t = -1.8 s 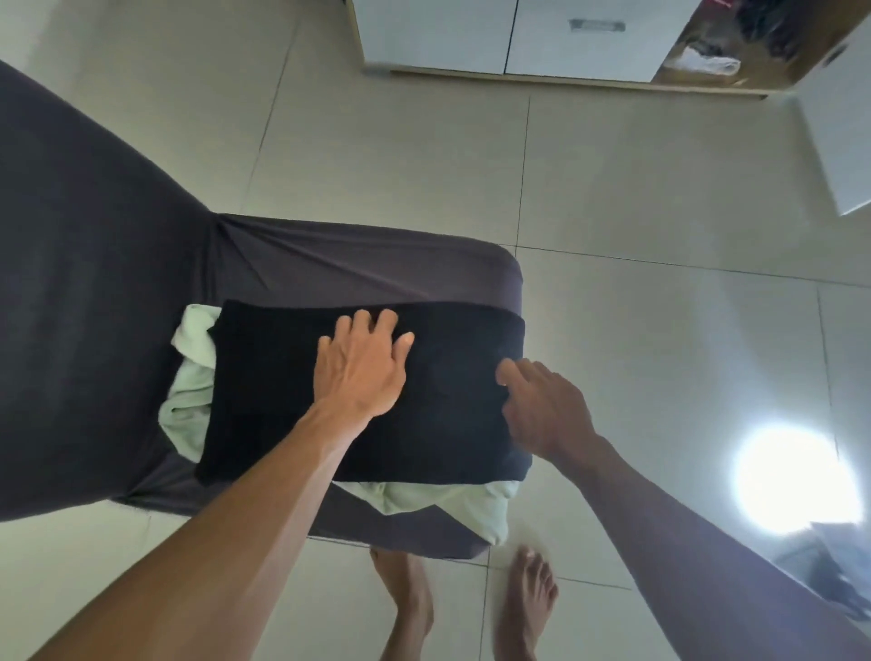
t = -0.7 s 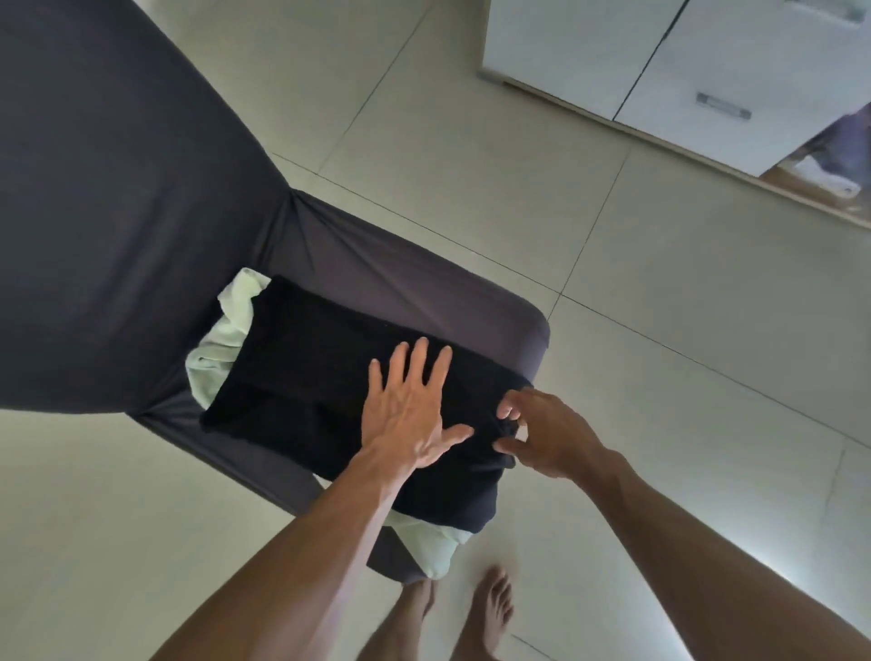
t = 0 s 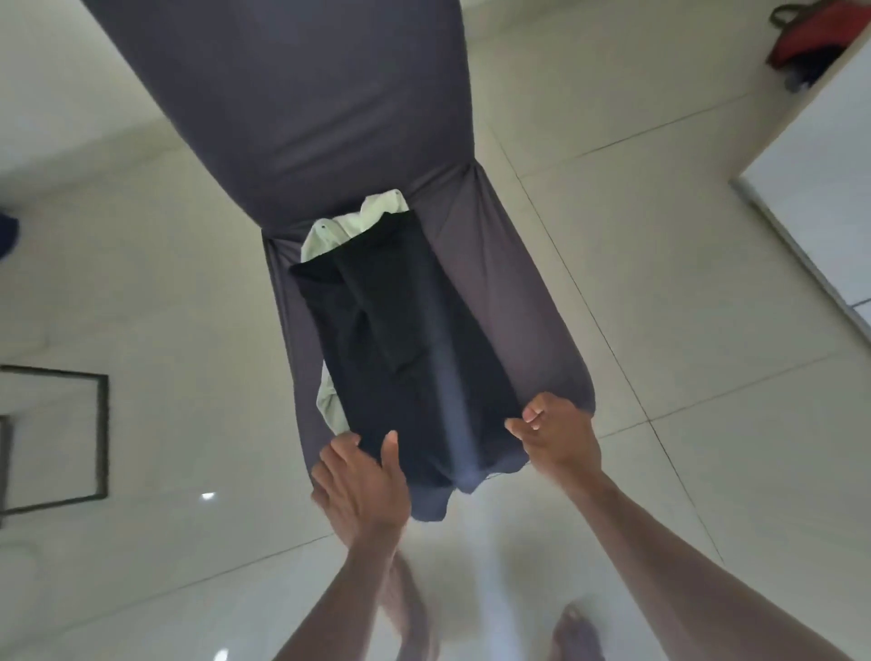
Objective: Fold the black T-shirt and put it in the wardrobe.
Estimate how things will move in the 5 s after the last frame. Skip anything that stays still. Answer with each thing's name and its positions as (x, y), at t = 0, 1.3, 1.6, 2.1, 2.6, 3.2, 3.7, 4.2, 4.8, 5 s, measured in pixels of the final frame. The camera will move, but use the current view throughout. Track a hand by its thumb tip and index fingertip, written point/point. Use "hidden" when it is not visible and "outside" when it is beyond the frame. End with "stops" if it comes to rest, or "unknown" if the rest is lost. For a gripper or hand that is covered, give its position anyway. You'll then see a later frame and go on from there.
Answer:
black printed T-shirt: (415, 368) (454, 484) (481, 547) (440, 458) (399, 353) (400, 353) (395, 347) (389, 340) (394, 350) (391, 349)
left hand: (391, 438)/(360, 449) (476, 622)/(473, 625) outside (370, 545)/(366, 553) (295, 268)/(298, 281) (277, 278)/(294, 293) (284, 290)/(282, 318) (333, 404)/(337, 434) (377, 475)/(356, 476) (368, 438)/(335, 451)
right hand: (512, 420)/(525, 421) (568, 631)/(559, 616) (628, 647)/(609, 640) (557, 436)/(543, 424) (404, 233)/(409, 239) (398, 226)/(397, 234) (409, 249)/(423, 253) (474, 360)/(497, 376) (496, 401)/(515, 393) (482, 400)/(492, 395)

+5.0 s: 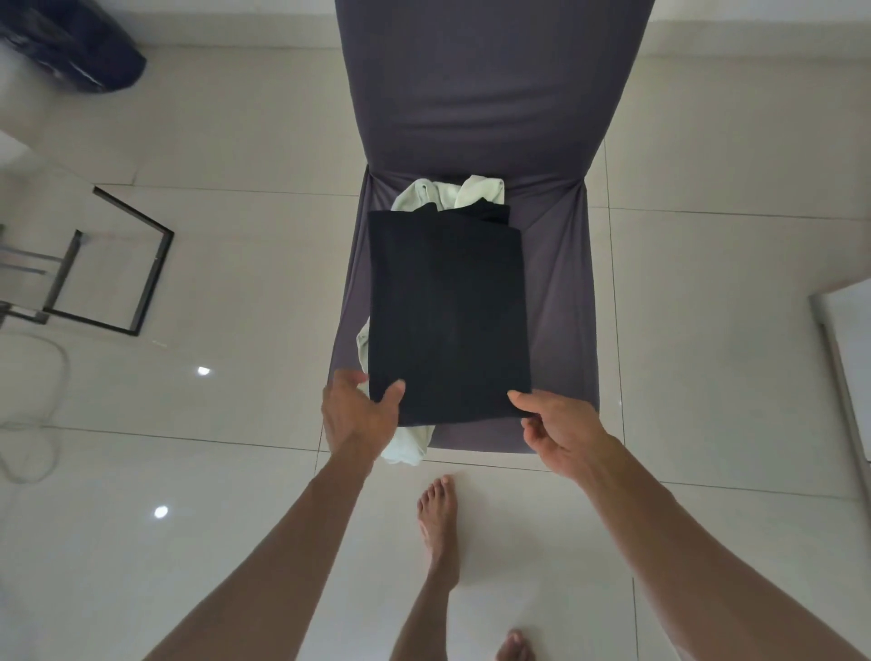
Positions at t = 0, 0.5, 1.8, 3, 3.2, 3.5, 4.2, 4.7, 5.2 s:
black printed T-shirt: (449, 318) (429, 258) (473, 158) (472, 331) (472, 333) (476, 332) (474, 332) (475, 343) (474, 333)
left hand: (400, 380)/(367, 378) (454, 317)/(446, 301) (351, 131)/(358, 138) (396, 275)/(394, 294) (399, 249)/(401, 269) (418, 256)/(400, 267) (420, 410)/(405, 401) (427, 419)/(409, 429) (431, 326)/(421, 350)
right hand: (508, 395)/(517, 394) (426, 396)/(414, 370) (568, 84)/(554, 101) (525, 292)/(532, 292) (514, 280)/(522, 289) (539, 279)/(542, 289) (531, 414)/(564, 429) (527, 430)/(542, 413) (523, 318)/(530, 334)

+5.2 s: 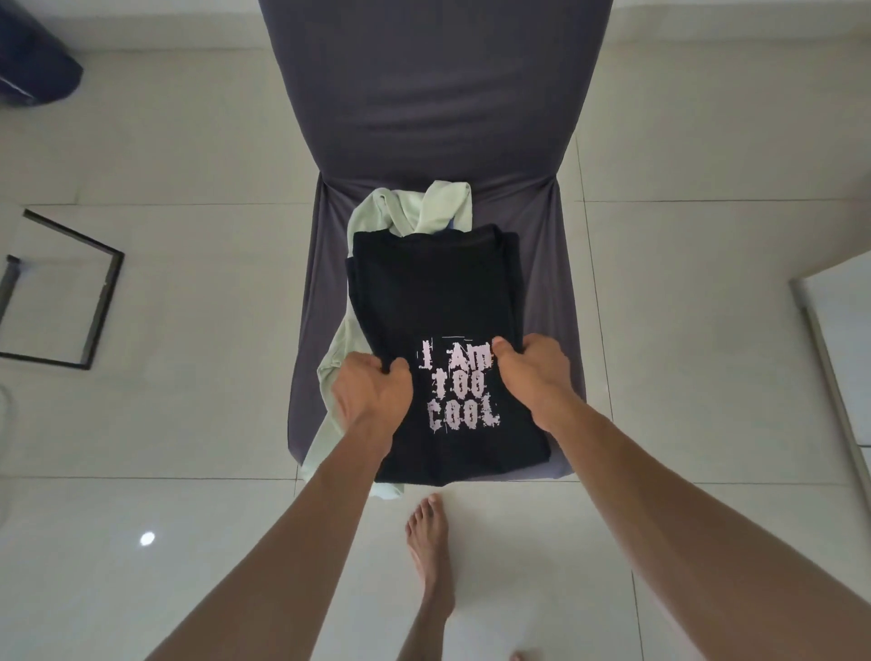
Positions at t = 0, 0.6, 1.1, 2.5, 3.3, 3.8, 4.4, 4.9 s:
black printed T-shirt: (446, 354) (452, 363) (790, 450) outside outside outside outside outside
left hand: (397, 350)/(389, 378) (408, 294)/(397, 280) outside unknown
right hand: (499, 334)/(508, 350) (500, 292)/(497, 281) outside unknown

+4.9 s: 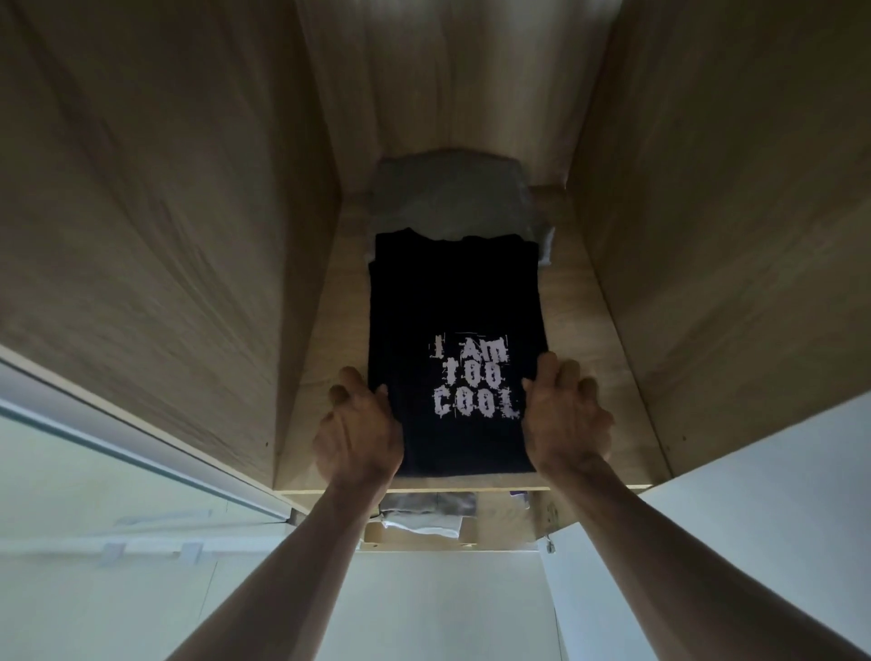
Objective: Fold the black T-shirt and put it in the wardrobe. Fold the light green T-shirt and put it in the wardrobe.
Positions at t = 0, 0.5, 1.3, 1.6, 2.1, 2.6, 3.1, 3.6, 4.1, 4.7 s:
left hand: (381, 384)/(358, 386) (437, 387)/(421, 350) outside unknown
right hand: (525, 383)/(548, 366) (474, 380)/(491, 341) outside unknown

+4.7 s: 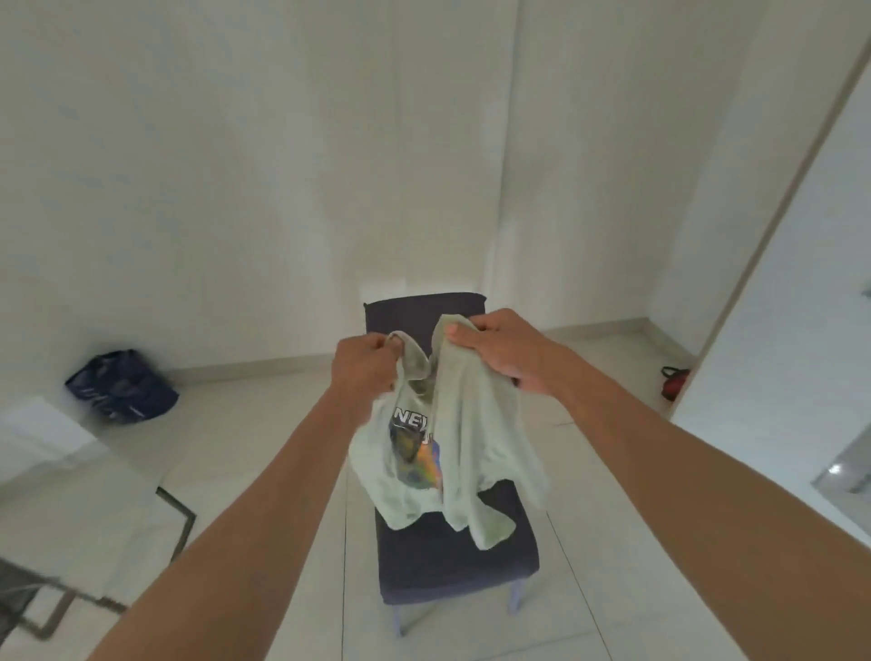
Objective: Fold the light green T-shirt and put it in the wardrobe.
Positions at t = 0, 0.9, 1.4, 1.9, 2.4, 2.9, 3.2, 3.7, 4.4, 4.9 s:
light green printed T-shirt: (438, 429) (464, 396) (450, 380) (441, 366) (461, 450) (480, 571) (492, 583) (450, 476) (446, 495) (443, 495)
left hand: (394, 340)/(402, 354) (424, 241)/(412, 264) (331, 240)/(332, 262) (287, 263)/(296, 265) (299, 359)/(305, 360) (333, 507)/(333, 512) (339, 554)/(345, 553) (369, 441)/(363, 453) (386, 443)/(370, 440) (398, 509)/(380, 502)
right hand: (445, 333)/(448, 353) (478, 317)/(473, 304) (504, 286)/(534, 285) (527, 252)/(545, 265) (551, 349)/(570, 359) (576, 491)/(598, 507) (578, 530)/(592, 531) (511, 421)/(512, 427) (470, 437)/(483, 425) (476, 507)/(482, 499)

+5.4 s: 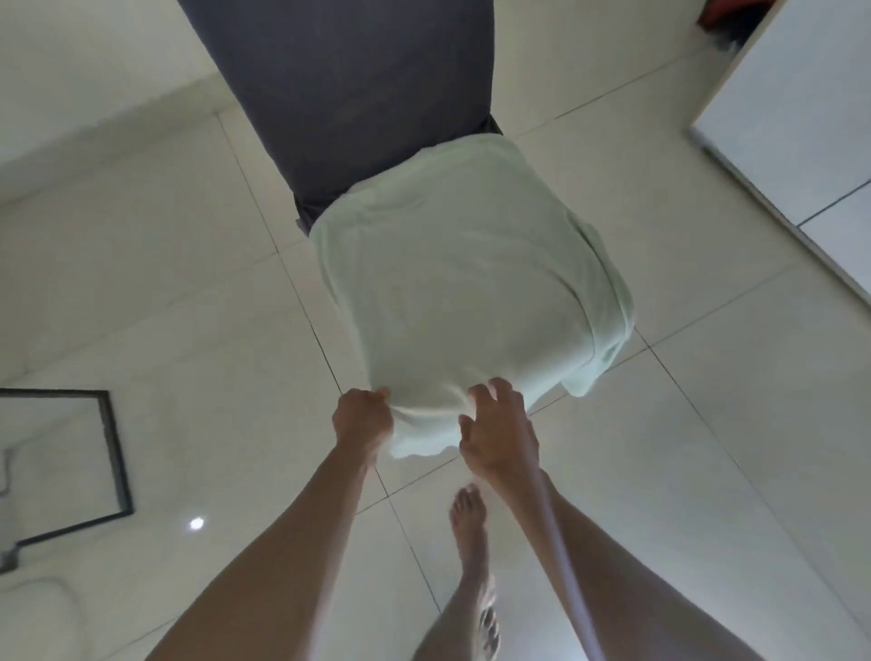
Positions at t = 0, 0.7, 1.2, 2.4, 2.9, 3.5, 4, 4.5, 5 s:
light green printed T-shirt: (470, 286) (451, 295) (444, 286) (398, 306) (437, 291) (479, 277) (474, 268) (476, 264) (484, 247)
left hand: (381, 386)/(380, 410) (332, 321)/(316, 317) (343, 252)/(330, 264) (266, 270)/(263, 275) (311, 249)/(330, 240) (433, 190)/(444, 175) (369, 225)/(357, 217) (386, 209)/(377, 200) (355, 213)/(334, 206)
right hand: (467, 413)/(472, 386) (370, 432)/(400, 428) (387, 422)/(438, 460) (359, 486)/(379, 473) (455, 452)/(453, 446) (508, 333)/(531, 330) (477, 278)/(485, 276) (487, 268)/(492, 294) (425, 251)/(448, 221)

